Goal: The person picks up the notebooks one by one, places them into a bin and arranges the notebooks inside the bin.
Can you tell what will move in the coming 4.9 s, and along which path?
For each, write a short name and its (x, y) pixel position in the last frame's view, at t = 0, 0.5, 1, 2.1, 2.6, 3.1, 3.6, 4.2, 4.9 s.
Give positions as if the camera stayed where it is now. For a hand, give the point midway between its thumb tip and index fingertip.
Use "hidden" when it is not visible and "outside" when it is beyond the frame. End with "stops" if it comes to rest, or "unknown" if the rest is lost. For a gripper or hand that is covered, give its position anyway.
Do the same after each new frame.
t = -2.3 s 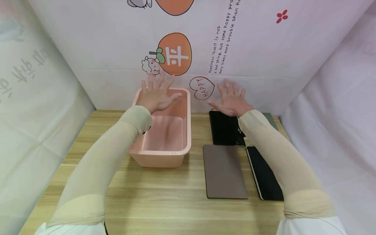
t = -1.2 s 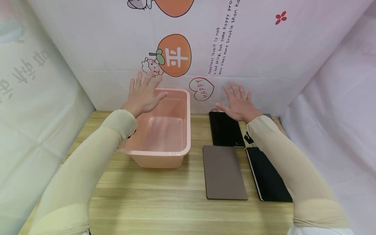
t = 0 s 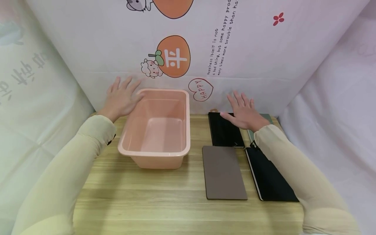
left hand: (147, 85) (143, 93) (141, 100) (142, 109) stops

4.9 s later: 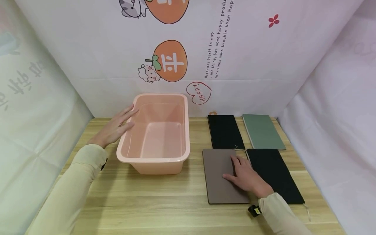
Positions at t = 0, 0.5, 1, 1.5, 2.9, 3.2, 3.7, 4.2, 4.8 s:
brown notebook: (225, 176) (225, 175) (225, 175) (226, 176) (226, 173) (226, 173) (225, 169) (226, 159) (228, 146)
right hand: (232, 165) (232, 164) (235, 161) (236, 161) (242, 157) (243, 156) (242, 152) (245, 143) (248, 130)

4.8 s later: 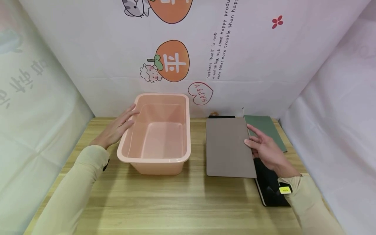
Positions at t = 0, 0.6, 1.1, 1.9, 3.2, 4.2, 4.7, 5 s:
brown notebook: (229, 147) (227, 137) (224, 126) (214, 113) (191, 105) (172, 105) (166, 105) (163, 109)
right hand: (250, 131) (248, 121) (245, 109) (237, 97) (213, 92) (195, 93) (187, 93) (184, 96)

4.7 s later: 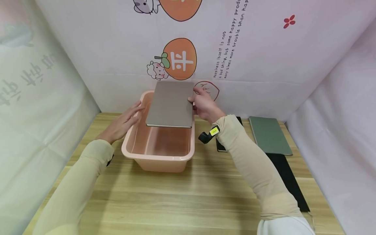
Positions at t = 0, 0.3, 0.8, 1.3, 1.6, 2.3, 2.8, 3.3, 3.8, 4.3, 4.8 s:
brown notebook: (172, 104) (168, 107) (166, 113) (162, 116) (161, 118) (159, 120) (160, 124) (161, 126) (161, 126) (162, 130) (162, 132)
right hand: (193, 92) (190, 95) (187, 99) (180, 104) (179, 106) (182, 105) (183, 108) (181, 108) (182, 110) (181, 110) (179, 111)

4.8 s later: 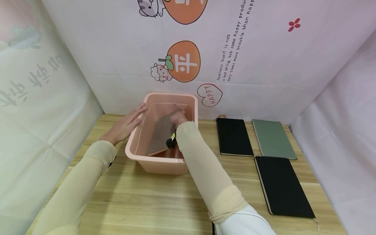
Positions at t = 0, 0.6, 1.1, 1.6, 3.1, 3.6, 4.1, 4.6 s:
right hand: (182, 113) (180, 117) (178, 125) (173, 128) (163, 109) (165, 101) (165, 98) unknown

